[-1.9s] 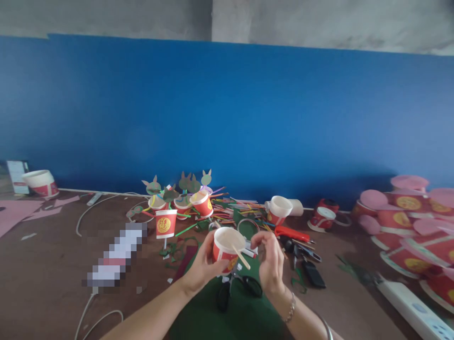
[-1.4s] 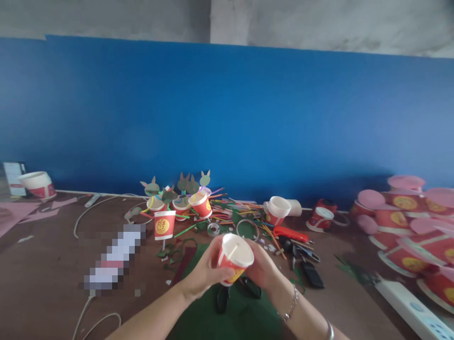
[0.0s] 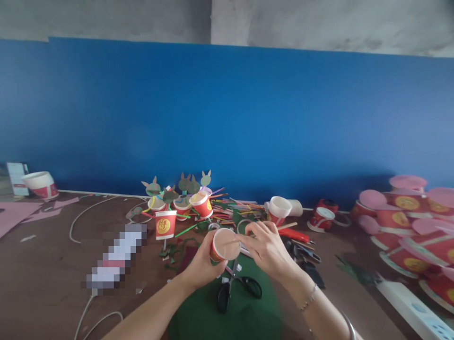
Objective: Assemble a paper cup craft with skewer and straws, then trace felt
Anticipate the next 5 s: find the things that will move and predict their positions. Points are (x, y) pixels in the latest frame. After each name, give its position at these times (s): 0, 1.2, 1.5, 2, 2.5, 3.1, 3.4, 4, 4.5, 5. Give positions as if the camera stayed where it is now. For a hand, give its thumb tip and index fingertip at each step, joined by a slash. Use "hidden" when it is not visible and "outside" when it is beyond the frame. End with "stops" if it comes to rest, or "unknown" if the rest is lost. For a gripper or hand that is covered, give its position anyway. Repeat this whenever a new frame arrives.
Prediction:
red paper cup: (225, 246) (225, 257) (225, 258) (225, 257) (226, 256) (225, 254) (227, 255) (219, 241) (222, 242) (215, 237)
wooden skewer: (261, 234) (253, 244) (252, 246) (250, 250) (235, 250) (232, 251) (207, 269) (223, 284) (233, 281) (242, 238)
left hand: (228, 263)/(225, 232) (233, 274)/(229, 243) (233, 273)/(231, 245) (236, 272)/(232, 247) (236, 274)/(228, 245) (235, 272)/(227, 244) (238, 275)/(230, 245) (228, 253)/(220, 233) (230, 253)/(221, 240) (227, 250)/(215, 230)
right hand: (246, 239)/(233, 235) (235, 251)/(234, 259) (234, 253)/(233, 262) (233, 254)/(232, 262) (257, 221)/(255, 209) (261, 221)/(258, 206) (237, 247)/(238, 222) (218, 276)/(210, 271) (236, 313)/(232, 324) (238, 246)/(232, 237)

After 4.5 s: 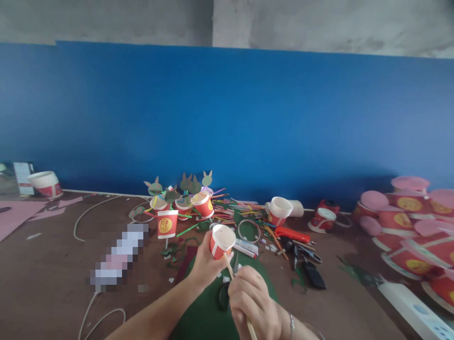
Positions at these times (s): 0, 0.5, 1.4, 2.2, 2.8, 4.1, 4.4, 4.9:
red paper cup: (222, 242) (216, 237) (225, 246) (235, 259) (235, 260) (233, 269) (234, 264) (233, 259)
wooden skewer: (233, 280) (242, 238) (240, 242) (248, 235) stops
left hand: (230, 252)/(222, 239) (227, 249)/(216, 230) (234, 263)/(225, 236) (240, 289)/(231, 243) (240, 285)/(230, 241) (227, 262)/(229, 255) (236, 289)/(236, 246) (240, 285)/(233, 247)
right hand: (236, 311)/(232, 321) (239, 245)/(233, 236) (229, 260)/(230, 260) (236, 242)/(233, 243) (235, 243)/(234, 246) (233, 250)/(234, 255) (235, 248)/(236, 252) (235, 242)/(238, 247)

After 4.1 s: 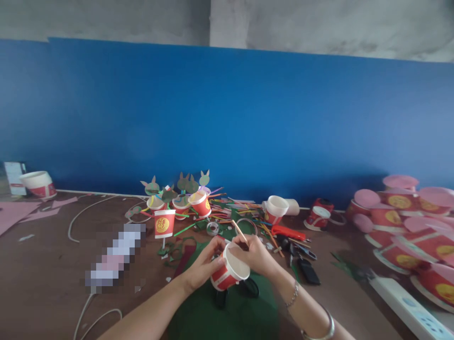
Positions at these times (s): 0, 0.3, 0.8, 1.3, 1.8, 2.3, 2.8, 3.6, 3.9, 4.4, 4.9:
red paper cup: (230, 267) (231, 262) (231, 258) (218, 241) (213, 236) (215, 238) (218, 240) (240, 279) (239, 279) (227, 249) (224, 242)
wooden skewer: (243, 237) (243, 235) (243, 234) (244, 229) (239, 241) (237, 243) (230, 242) (246, 280) (259, 234) (246, 228) (241, 230)
left hand: (224, 261)/(227, 254) (233, 286)/(233, 245) (237, 283)/(231, 245) (226, 254)/(214, 229) (219, 246)/(207, 229) (220, 247)/(209, 233) (222, 250)/(213, 234) (243, 305)/(242, 262) (239, 302)/(240, 263) (232, 265)/(227, 237) (228, 255)/(221, 234)
right hand: (230, 248)/(232, 254) (232, 247)/(234, 251) (232, 240)/(235, 245) (237, 231)/(236, 236) (241, 241)/(237, 243) (241, 243)/(237, 247) (245, 248)/(244, 250) (233, 234)/(232, 247) (269, 213)/(267, 224) (238, 234)/(237, 236) (242, 231)/(238, 234)

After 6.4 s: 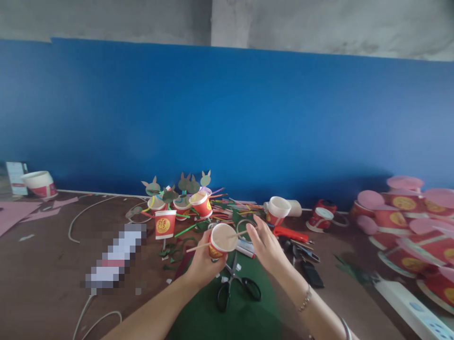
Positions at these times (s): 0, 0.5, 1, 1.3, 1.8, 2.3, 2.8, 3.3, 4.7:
red paper cup: (223, 242) (222, 246) (232, 249) (209, 232) stops
wooden skewer: (220, 241) (221, 259) (224, 292) (234, 244) (267, 255) stops
black-handled scissors: (233, 279) (233, 279) (233, 279) (233, 279) (231, 277) (231, 276) (229, 255) (232, 253) (226, 262)
left hand: (225, 254)/(223, 233) (227, 257)/(230, 242) (230, 263)/(230, 241) (220, 240)/(211, 229) (208, 228)/(214, 234) (206, 227)/(213, 230) (206, 226)/(215, 230) (207, 226)/(215, 230) (211, 229)/(212, 229)
right hand: (250, 227)/(252, 214) (225, 262)/(216, 256) (221, 327)/(199, 334) (244, 257)/(234, 256) (246, 271)/(238, 263) (239, 275)/(226, 263) (226, 259)/(221, 272) (224, 259)/(223, 286) (233, 269)/(220, 247)

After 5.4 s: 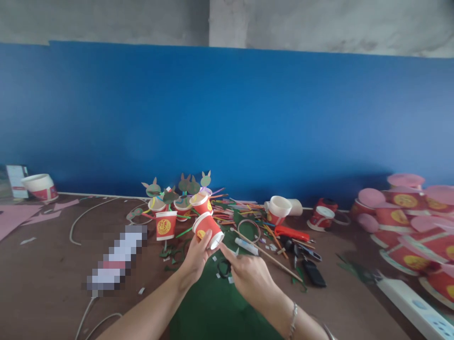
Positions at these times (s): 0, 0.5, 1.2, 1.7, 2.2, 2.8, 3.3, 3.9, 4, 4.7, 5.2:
black-handled scissors: (227, 263) (235, 251) (238, 259) (238, 261) (232, 254) (230, 259) (227, 265) (236, 260) (230, 261) (237, 251) (228, 277)
right hand: (235, 267)/(220, 246) (230, 260)/(221, 244) (228, 253)/(221, 243) (229, 250)/(220, 246) (228, 261)/(219, 244) (229, 263)/(219, 244) (232, 267)/(219, 244) (228, 258)/(220, 245) (231, 268)/(219, 246) (225, 254)/(221, 243) (237, 272)/(222, 250)

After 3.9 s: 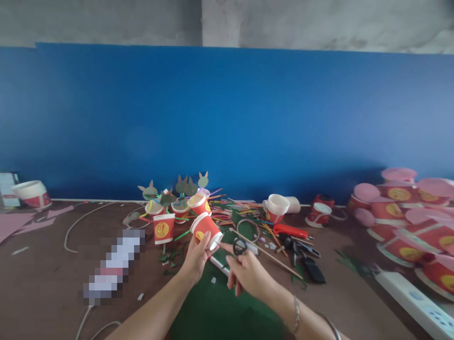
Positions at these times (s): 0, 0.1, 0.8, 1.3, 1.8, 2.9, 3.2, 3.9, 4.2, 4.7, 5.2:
red paper cup: (206, 231) (207, 232) (209, 233) (204, 231) (210, 236) (221, 243) (225, 250) (224, 252) (224, 253) (224, 254) (225, 250)
wooden skewer: (268, 254) (268, 254) (268, 254) (268, 254) (267, 251) (284, 248) (257, 250) (251, 259) (251, 259) (250, 262) (245, 263)
black-handled scissors: (235, 261) (229, 262) (236, 252) (227, 279) (231, 282) stops
left hand: (209, 231)/(209, 227) (210, 231)/(210, 228) (212, 233)/(214, 231) (207, 231)/(205, 225) (219, 243)/(207, 226) (223, 252)/(216, 231) (229, 258)/(220, 235) (229, 259)/(221, 237) (229, 260)/(221, 238) (228, 258)/(220, 238) (227, 256)/(220, 236)
right hand: (227, 259)/(219, 245) (231, 269)/(218, 246) (225, 254)/(220, 244) (237, 273)/(221, 251) (265, 251)/(256, 245) (257, 236)/(251, 248) (242, 245)/(240, 255) (238, 249)/(236, 261) (237, 249)/(235, 261) (236, 252)/(233, 262) (237, 255)/(235, 260)

